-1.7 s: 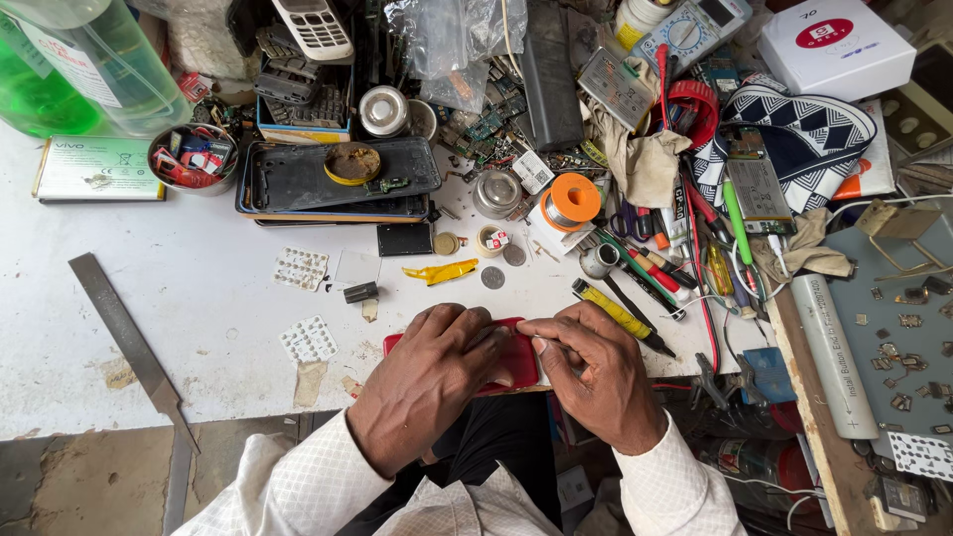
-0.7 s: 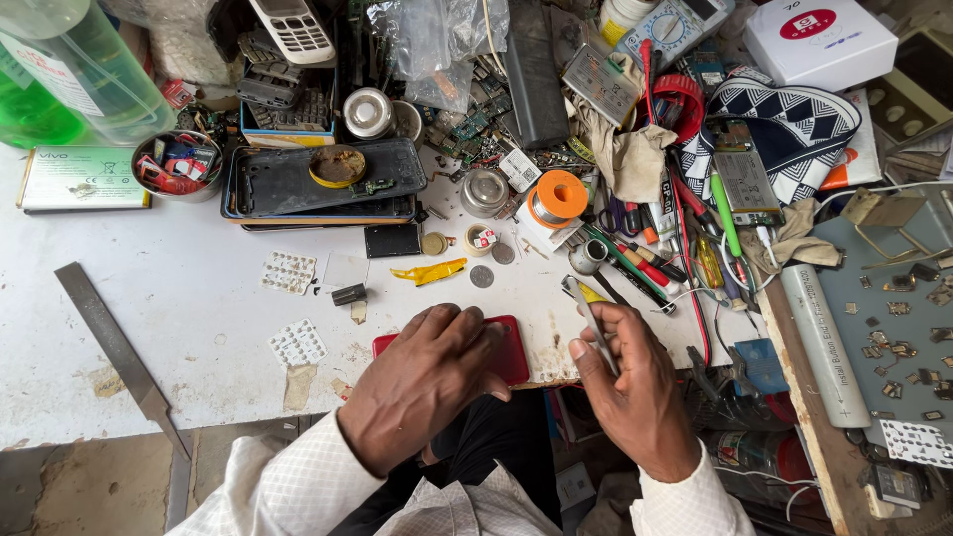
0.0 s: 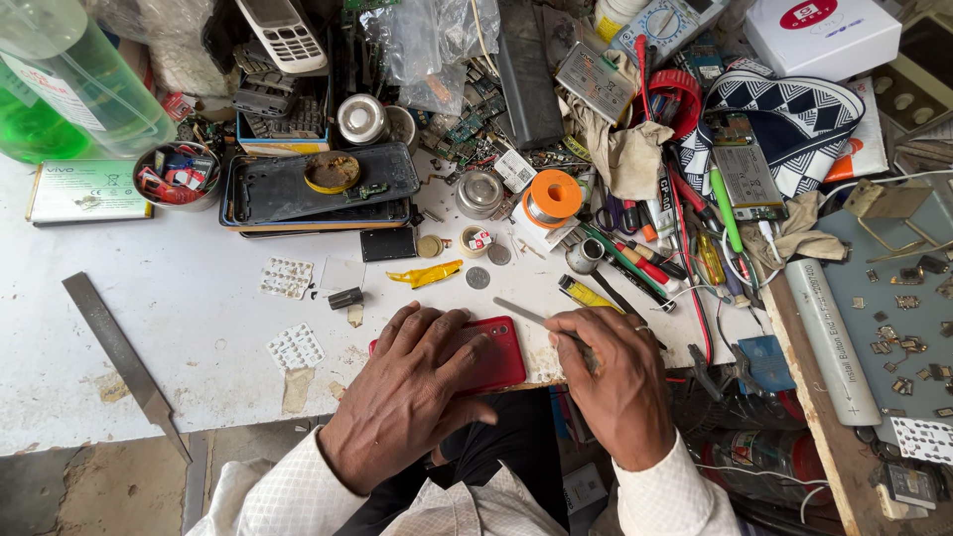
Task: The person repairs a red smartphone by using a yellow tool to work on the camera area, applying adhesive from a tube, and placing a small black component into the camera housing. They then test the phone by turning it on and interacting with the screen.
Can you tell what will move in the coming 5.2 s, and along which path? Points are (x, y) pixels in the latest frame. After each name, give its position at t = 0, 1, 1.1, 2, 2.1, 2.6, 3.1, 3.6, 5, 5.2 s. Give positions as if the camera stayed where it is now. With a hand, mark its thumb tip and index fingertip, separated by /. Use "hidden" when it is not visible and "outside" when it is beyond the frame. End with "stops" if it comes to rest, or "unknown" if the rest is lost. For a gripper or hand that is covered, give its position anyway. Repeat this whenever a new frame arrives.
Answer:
yellow-handled precision tool: (599, 302) (639, 316) (627, 318) (590, 385) stops
left hand: (496, 424)/(483, 334) (484, 411)/(497, 323) (486, 407)/(499, 321) (494, 411)/(494, 333) stops
right hand: (560, 338)/(557, 323) (632, 324)/(622, 303) (594, 329)/(602, 301) (535, 358)/(562, 343) stops

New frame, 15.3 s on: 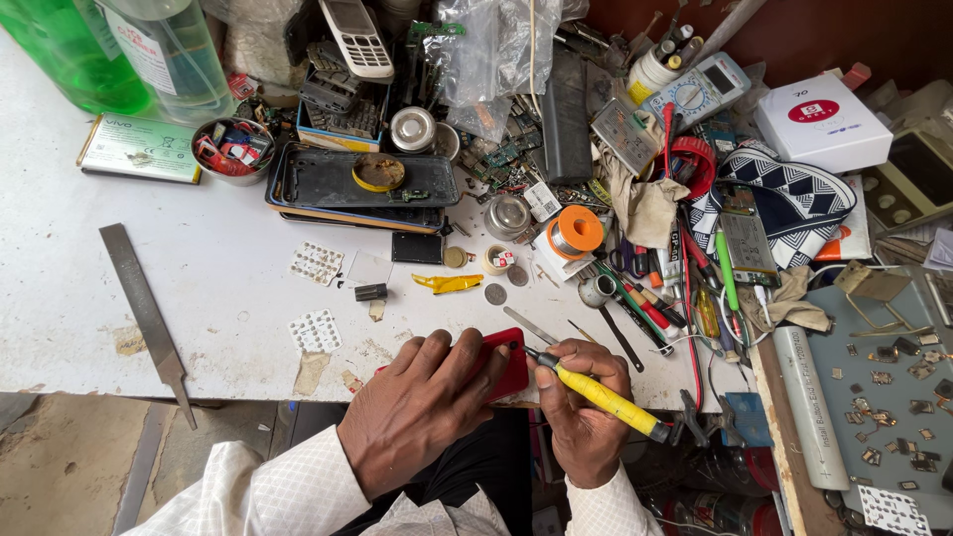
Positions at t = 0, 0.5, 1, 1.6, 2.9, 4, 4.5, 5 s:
yellow-handled precision tool: (599, 395) (589, 394) (587, 379) (589, 361) (580, 354) stops
left hand: (485, 422)/(497, 348) (480, 425)/(491, 346) (478, 424)/(489, 341) (476, 431)/(487, 349) (495, 440)/(486, 351) (492, 431)/(485, 349) stops
right hand: (541, 374)/(569, 357) (532, 375)/(559, 363) (533, 369)/(554, 350) (538, 361)/(556, 341) (531, 360)/(548, 340) (523, 361)/(537, 341) (528, 353)/(544, 333) (527, 357)/(545, 337)

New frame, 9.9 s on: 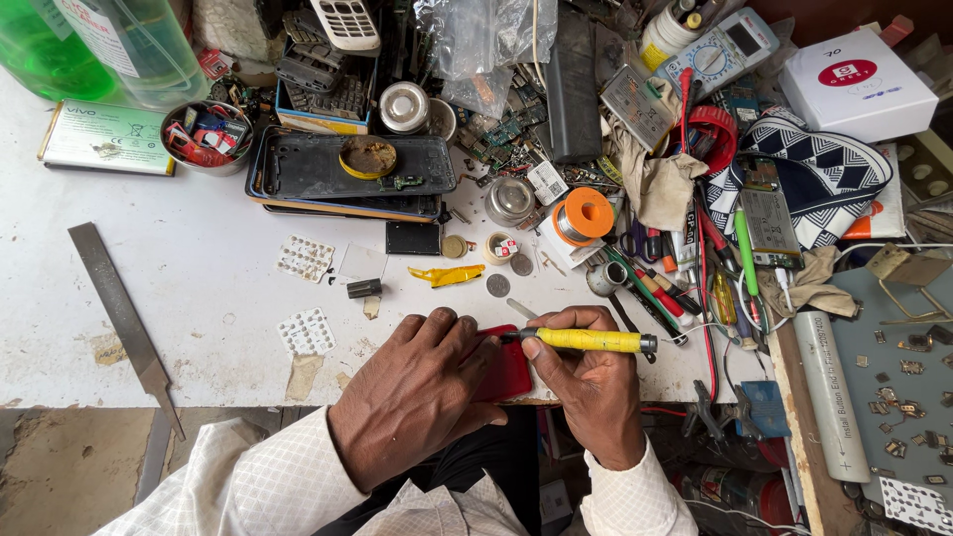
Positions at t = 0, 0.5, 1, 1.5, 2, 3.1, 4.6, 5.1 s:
left hand: (496, 431)/(481, 346) (496, 429)/(481, 345) (493, 427)/(481, 345) (477, 443)/(466, 344) (458, 435)/(467, 357) stops
right hand: (532, 346)/(549, 325) (538, 344)/(556, 323) (541, 340)/(559, 323) (531, 349)/(550, 327) (528, 350)/(546, 326) (530, 352)/(547, 330) (534, 355)/(550, 333) (548, 350)/(569, 328)

